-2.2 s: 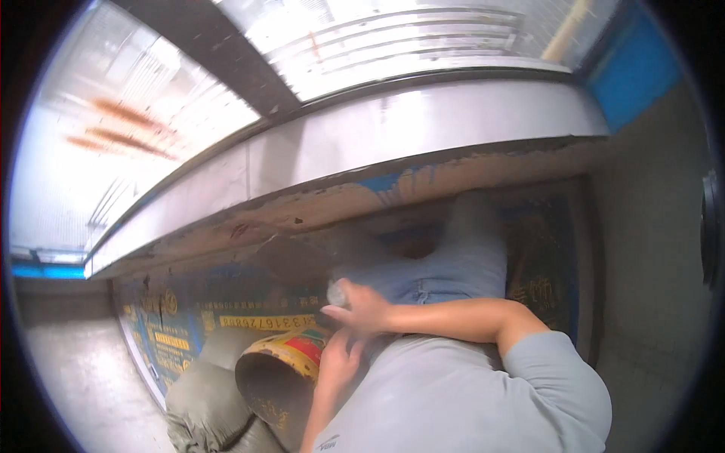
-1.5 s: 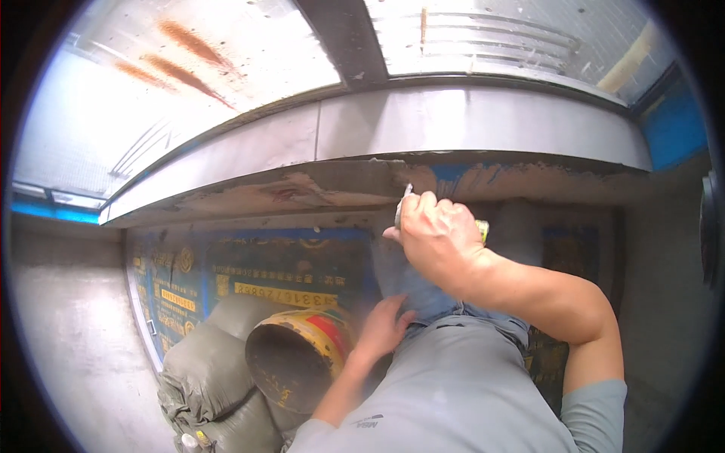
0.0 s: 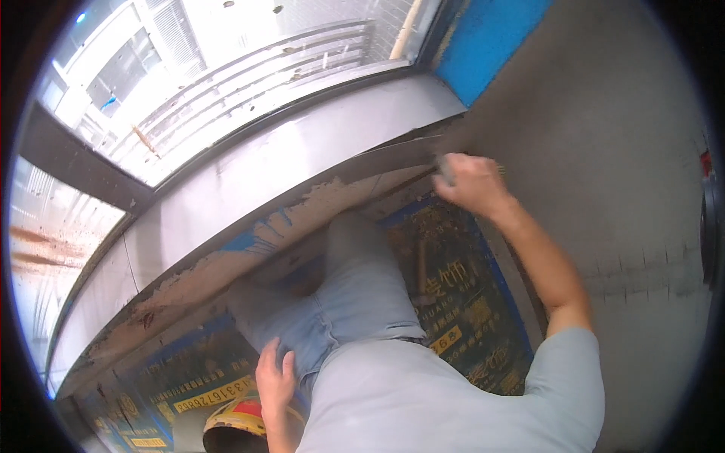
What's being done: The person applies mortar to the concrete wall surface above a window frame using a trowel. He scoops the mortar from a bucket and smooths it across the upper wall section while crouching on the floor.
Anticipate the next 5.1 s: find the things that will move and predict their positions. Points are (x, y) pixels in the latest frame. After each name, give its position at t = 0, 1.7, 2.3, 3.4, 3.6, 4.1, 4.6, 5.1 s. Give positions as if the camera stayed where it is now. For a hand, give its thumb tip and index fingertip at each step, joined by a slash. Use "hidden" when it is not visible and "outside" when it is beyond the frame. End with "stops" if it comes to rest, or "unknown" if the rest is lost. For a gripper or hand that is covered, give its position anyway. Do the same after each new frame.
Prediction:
steel trowel with green handle: (410, 159) (221, 296) (155, 343) (173, 307) (122, 311) (86, 330) (79, 335) hidden
left hand: (291, 354)/(277, 340) (360, 416)/(367, 435) outside outside outside outside outside unknown
right hand: (438, 180)/(452, 171) (235, 314)/(246, 281) (169, 367)/(176, 335) (187, 324)/(222, 296) (123, 312)/(147, 295) (83, 320)/(87, 322) (74, 336)/(82, 323) unknown

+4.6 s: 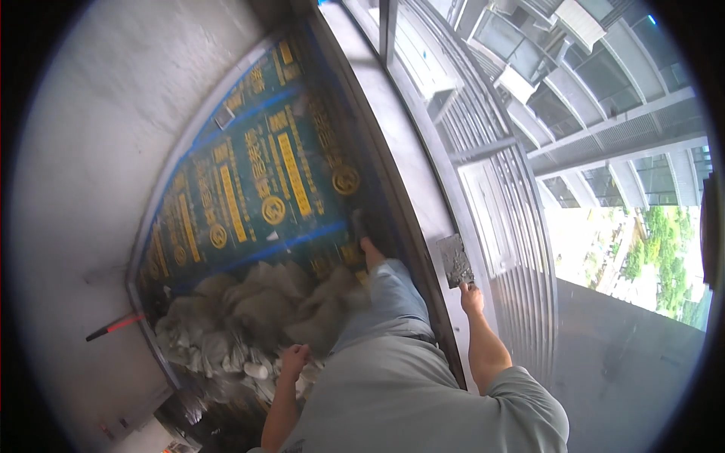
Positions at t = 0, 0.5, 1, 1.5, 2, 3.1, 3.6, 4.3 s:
steel trowel with green handle: (457, 267) (383, 151) (358, 160) (370, 143) (400, 144) (410, 214) (369, 111) (338, 78)
left hand: (305, 344)/(307, 350) (255, 243)/(259, 249) (218, 161)/(217, 167) (276, 121)/(278, 120) (291, 136)/(299, 134) (295, 123)/(306, 122) (284, 129)/(296, 127) (270, 134)/(278, 131)
right hand: (461, 282)/(466, 290) (387, 170)/(402, 181) (347, 171)/(359, 182) (353, 152)/(360, 160) (385, 159)/(391, 170) (412, 218)/(408, 210) (364, 112)/(364, 109) (319, 80)/(324, 85)

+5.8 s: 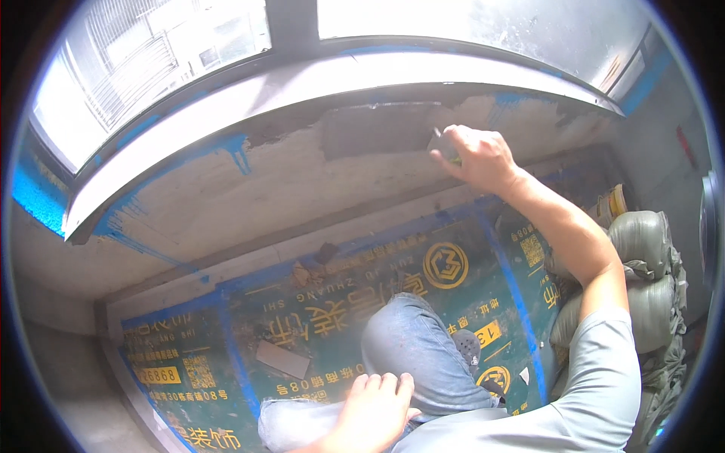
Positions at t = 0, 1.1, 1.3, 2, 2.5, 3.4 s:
steel trowel with green handle: (399, 130) (414, 167) (382, 152) (421, 151) (419, 149) (516, 132)
left hand: (413, 411)/(406, 378) (410, 406)/(403, 372) (404, 406)/(394, 373) (401, 406)/(394, 372) (398, 399)/(389, 367) (412, 379)/(403, 357)
right hand: (436, 153)/(451, 140) (406, 204)/(414, 207) (372, 189)/(375, 194) (417, 189)/(420, 196) (423, 177)/(421, 187) (503, 144)/(497, 156)

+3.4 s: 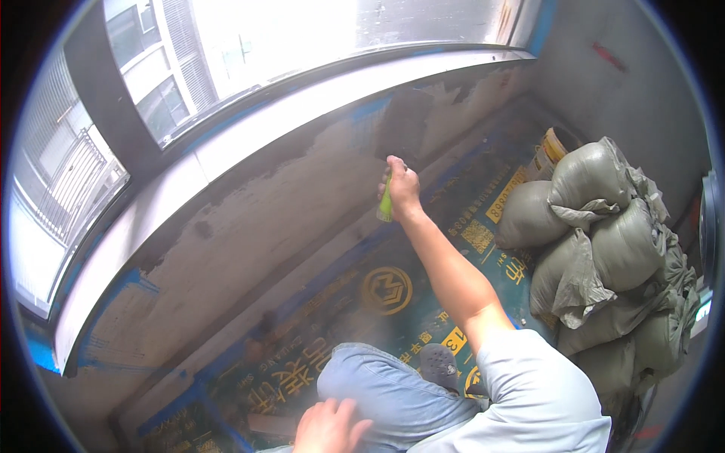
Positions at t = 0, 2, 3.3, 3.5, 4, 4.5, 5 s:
steel trowel with green handle: (400, 136) (260, 268) (136, 164) (141, 115) (162, 277) (201, 291) (152, 262)
left hand: (366, 422)/(350, 405) (376, 438)/(354, 422) (378, 428)/(373, 410) (376, 434)/(370, 416) (394, 429)/(382, 410) (388, 437)/(381, 419) (388, 436)/(380, 417)
right hand: (390, 155)/(388, 170) (284, 327)/(286, 324) (117, 108)/(106, 113) (162, 77)/(150, 67) (211, 293)/(206, 266) (225, 303)/(237, 272) (188, 280)/(190, 241)

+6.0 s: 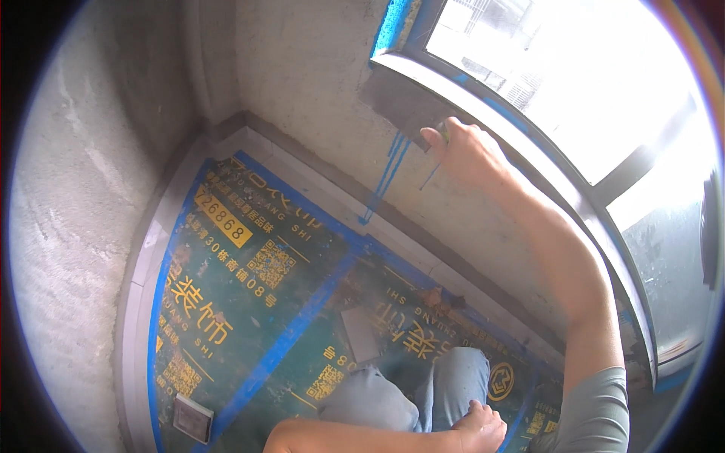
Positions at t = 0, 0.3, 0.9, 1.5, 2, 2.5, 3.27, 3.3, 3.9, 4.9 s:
steel trowel with green handle: (415, 111) (404, 108) (494, 203) (521, 192) (487, 225) (532, 200) (525, 197) (525, 196) (481, 232) (440, 172)
left hand: (487, 436)/(486, 433) (490, 435)/(495, 427) outside/(487, 438) outside/(494, 434) outside/(484, 438) (481, 452)/(488, 433) (485, 448)/(489, 427) (484, 449)/(488, 428) (482, 452)/(492, 428) (482, 445)/(479, 442)
right hand: (427, 133)/(452, 143) (414, 134)/(435, 135) (505, 251)/(524, 244) (527, 236)/(544, 233) (498, 259)/(513, 257) (542, 239)/(558, 238) (537, 238)/(554, 237) (537, 237)/(554, 236) (498, 260)/(513, 256) (447, 201)/(470, 199)

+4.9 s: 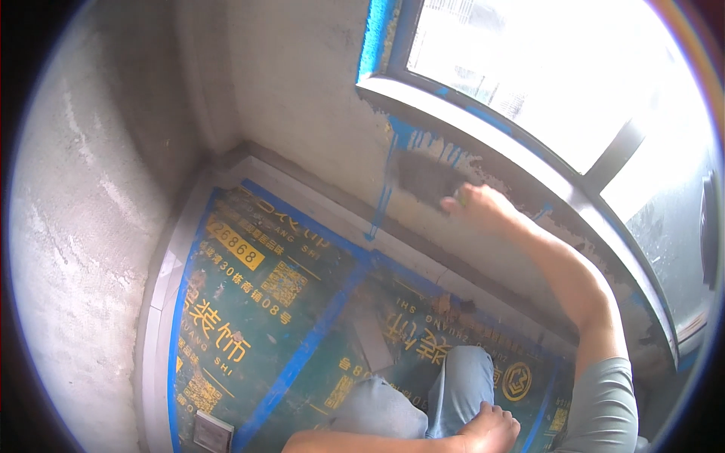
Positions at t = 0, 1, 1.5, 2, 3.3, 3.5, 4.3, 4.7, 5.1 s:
steel trowel with green handle: (433, 182) (372, 158) (457, 155) (567, 240) (586, 379) (591, 378) (631, 400) (658, 401) hidden
left hand: (498, 442)/(495, 440) (506, 446)/(505, 434) outside/(490, 440) (495, 451)/(506, 429) (602, 258)/(591, 213) (621, 292)/(621, 254) (642, 304)/(642, 297) (653, 329)/(654, 311) (664, 368)/(666, 359)
right hand: (442, 209)/(465, 205) (379, 181)/(401, 179) (456, 188)/(479, 186) (569, 276)/(585, 269) (589, 403)/(573, 407) (596, 402)/(580, 405) (623, 429)/(634, 419) unknown

